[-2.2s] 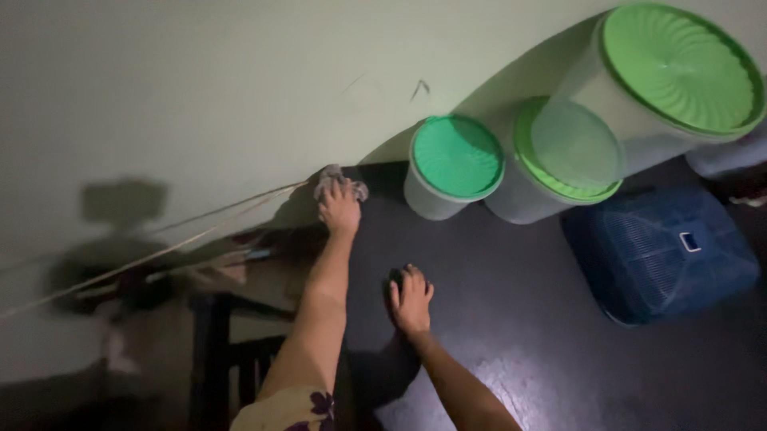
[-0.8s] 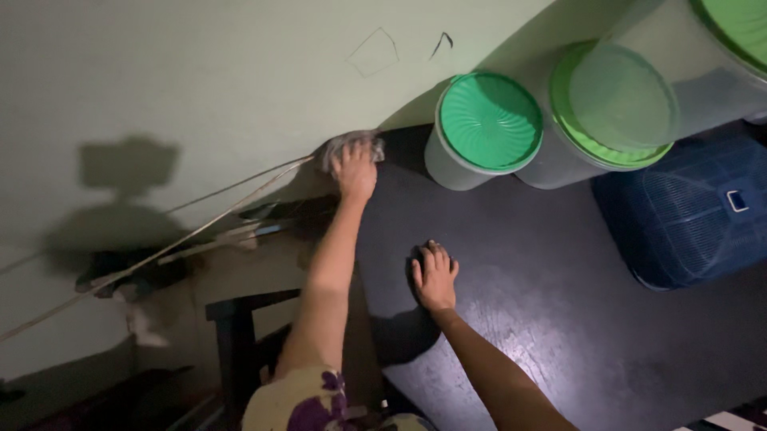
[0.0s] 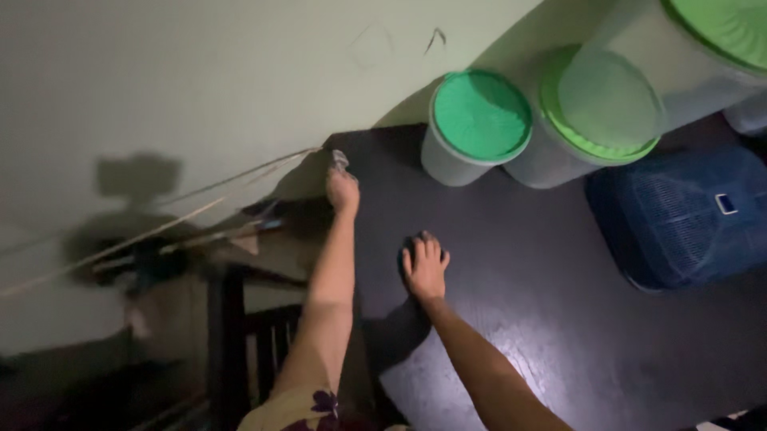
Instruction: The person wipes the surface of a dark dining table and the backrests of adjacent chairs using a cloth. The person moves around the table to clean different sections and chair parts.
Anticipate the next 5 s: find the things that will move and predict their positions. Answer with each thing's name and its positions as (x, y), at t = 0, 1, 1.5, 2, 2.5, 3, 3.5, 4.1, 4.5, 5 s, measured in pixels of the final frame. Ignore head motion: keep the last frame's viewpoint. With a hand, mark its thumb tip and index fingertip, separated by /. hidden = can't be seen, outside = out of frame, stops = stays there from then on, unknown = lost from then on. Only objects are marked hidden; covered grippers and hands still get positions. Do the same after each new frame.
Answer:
gray cleaning cloth: (339, 162) (369, 400) outside (402, 404) (449, 376) (404, 336) (490, 244) (512, 234) (344, 254) (522, 310)
left hand: (343, 169)/(340, 169) (373, 397)/(374, 399) outside (420, 408)/(409, 386) (420, 365)/(412, 343) (348, 302)/(340, 286) (335, 272)/(305, 257) (335, 264)/(318, 259) (319, 264)/(306, 258) (349, 268)/(333, 253)
right hand: (406, 252)/(416, 239) (461, 377)/(465, 359) (516, 421)/(520, 402) (533, 421)/(538, 403) (473, 396)/(465, 375) (397, 369)/(382, 358) (507, 242)/(494, 231) (513, 229)/(547, 219) (358, 246)/(356, 229) (542, 315)/(519, 305)

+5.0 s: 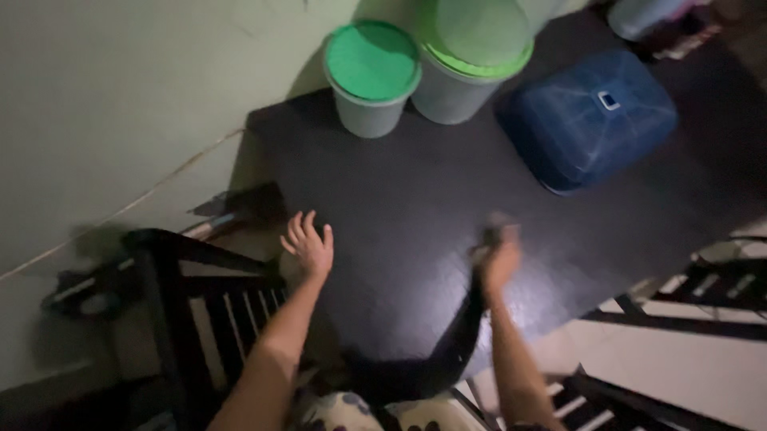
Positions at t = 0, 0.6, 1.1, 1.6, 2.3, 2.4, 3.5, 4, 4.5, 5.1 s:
gray cleaning cloth: (493, 232) (509, 281) (541, 293) (524, 301) (455, 336) (466, 328) (335, 342) (288, 301) (330, 326) (333, 305)
left hand: (327, 224)/(309, 212) (412, 315)/(407, 286) (409, 328)/(404, 300) (374, 326)/(369, 303) (280, 342)/(244, 321) (274, 339)/(243, 319) (285, 343)/(276, 320) (309, 339)/(286, 317) (298, 346)/(278, 323) (309, 341)/(283, 322)
right hand: (511, 234)/(490, 228) (505, 286)/(516, 268) (550, 299)/(551, 285) (543, 301)/(522, 296) (464, 340)/(466, 323) (459, 337)/(464, 319) (342, 330)/(350, 314) (295, 309)/(308, 274) (322, 334)/(335, 299) (323, 316)/(339, 283)

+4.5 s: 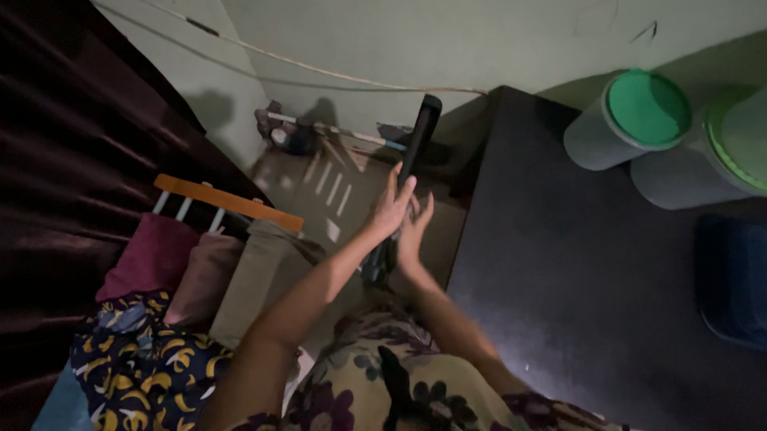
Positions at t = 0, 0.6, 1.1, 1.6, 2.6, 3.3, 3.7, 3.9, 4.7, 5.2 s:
gray cleaning cloth: (412, 210) (422, 201) (409, 251) (416, 233) (439, 145) (406, 237) (416, 191) (429, 157) (437, 213) (469, 137)
left hand: (411, 181)/(400, 163) (417, 186)/(401, 167) (423, 189)/(408, 170) (414, 186)/(409, 173) (406, 183)/(407, 172) (406, 177)/(405, 169) (397, 171)/(398, 157) (407, 172)/(397, 154) (443, 228)/(431, 189) (483, 145)/(473, 131)
right hand: (403, 209)/(430, 195) (413, 199)/(436, 192) (414, 260)/(436, 232) (412, 250)/(428, 234) (436, 153)/(457, 145) (405, 229)/(419, 223) (416, 206)/(430, 177) (427, 160)/(435, 128) (482, 171)/(491, 155) (491, 146)/(504, 134)

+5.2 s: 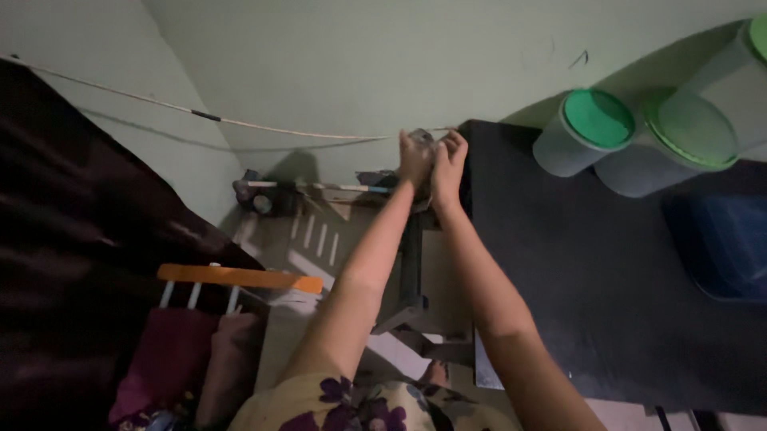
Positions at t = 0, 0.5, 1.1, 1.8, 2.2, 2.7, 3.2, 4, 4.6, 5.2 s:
gray cleaning cloth: (421, 144) (375, 222) (412, 137) (381, 168) (381, 195) (390, 163) (401, 232) (413, 227) (412, 206) (403, 139)
left hand: (435, 148)/(423, 139) (391, 206)/(392, 205) (420, 141)/(402, 126) (380, 195)/(375, 194) (386, 168)/(384, 165) (392, 168)/(390, 165) (404, 245)/(399, 233) (418, 235)/(413, 237) (418, 213)/(409, 208) (410, 143)/(408, 153)
right hand: (440, 145)/(449, 133) (427, 200)/(433, 181) (440, 221)/(443, 206) (437, 243)/(436, 230) (436, 250)/(433, 240) (432, 215)/(430, 205) (417, 195)/(419, 180) (393, 176)/(386, 163) (399, 164)/(396, 145) (434, 146)/(437, 130)

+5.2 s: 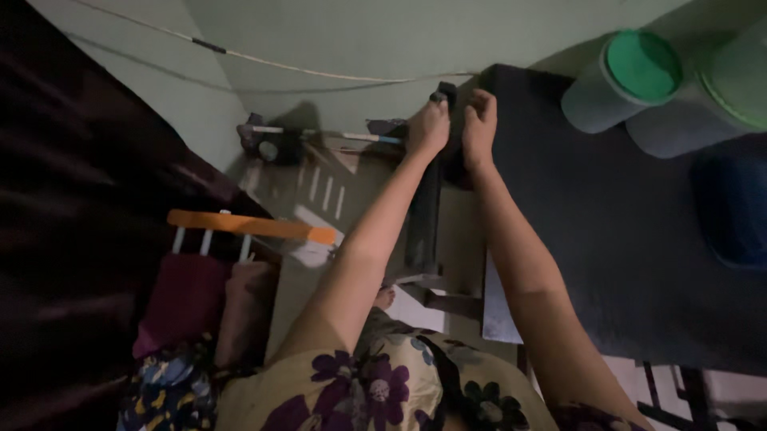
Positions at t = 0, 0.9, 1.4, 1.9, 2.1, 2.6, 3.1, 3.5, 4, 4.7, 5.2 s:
gray cleaning cloth: (437, 99) (430, 111) (428, 148) (432, 167) (425, 193) (425, 202) (404, 244) (389, 209) (367, 219) (356, 226) (361, 119)
left hand: (445, 104)/(440, 115) (421, 113)/(424, 112) (441, 149)/(432, 147) (438, 156)/(437, 157) (429, 185)/(432, 185) (427, 216)/(433, 215) (409, 231)/(406, 234) (389, 219)/(393, 219) (365, 228)/(369, 225) (358, 240)/(356, 236) (357, 135)/(359, 127)
right hand: (470, 109)/(475, 93) (442, 98)/(441, 92) (444, 94)/(442, 86) (445, 92)/(443, 85) (444, 96)/(443, 89) (455, 111)/(472, 94) (410, 158)/(405, 147) (396, 140)/(389, 133) (378, 140)/(375, 131) (355, 151)/(347, 140) (418, 206)/(416, 195)

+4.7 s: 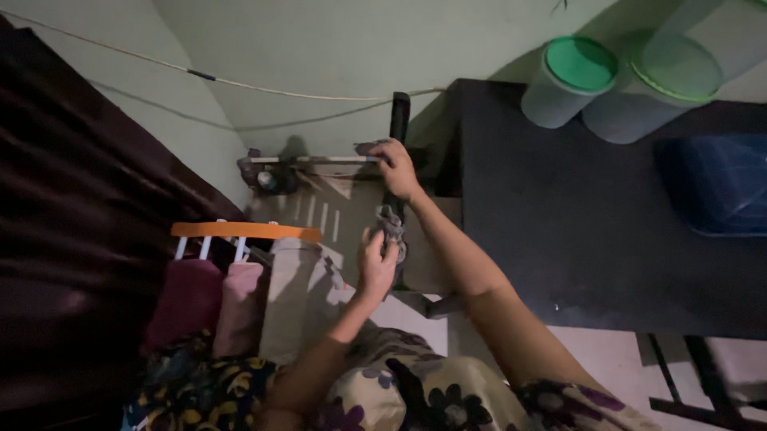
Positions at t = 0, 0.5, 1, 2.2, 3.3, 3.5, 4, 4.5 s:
gray cleaning cloth: (388, 227) (384, 134) (535, 232) (577, 178) (635, 243) (504, 199) (629, 265) (591, 260)
left hand: (392, 240)/(389, 237) (381, 148)/(383, 141) (501, 206)/(498, 213) (462, 188)/(458, 170) (458, 179)/(450, 166) (443, 174)/(434, 164) (479, 215)/(484, 194) (492, 213)/(493, 192)
right hand: (382, 161)/(374, 151) (443, 209)/(440, 199) (536, 238)/(549, 225) (578, 187)/(578, 171) (637, 238)/(649, 229) (502, 208)/(498, 197) (623, 261)/(612, 263) (588, 258)/(581, 252)

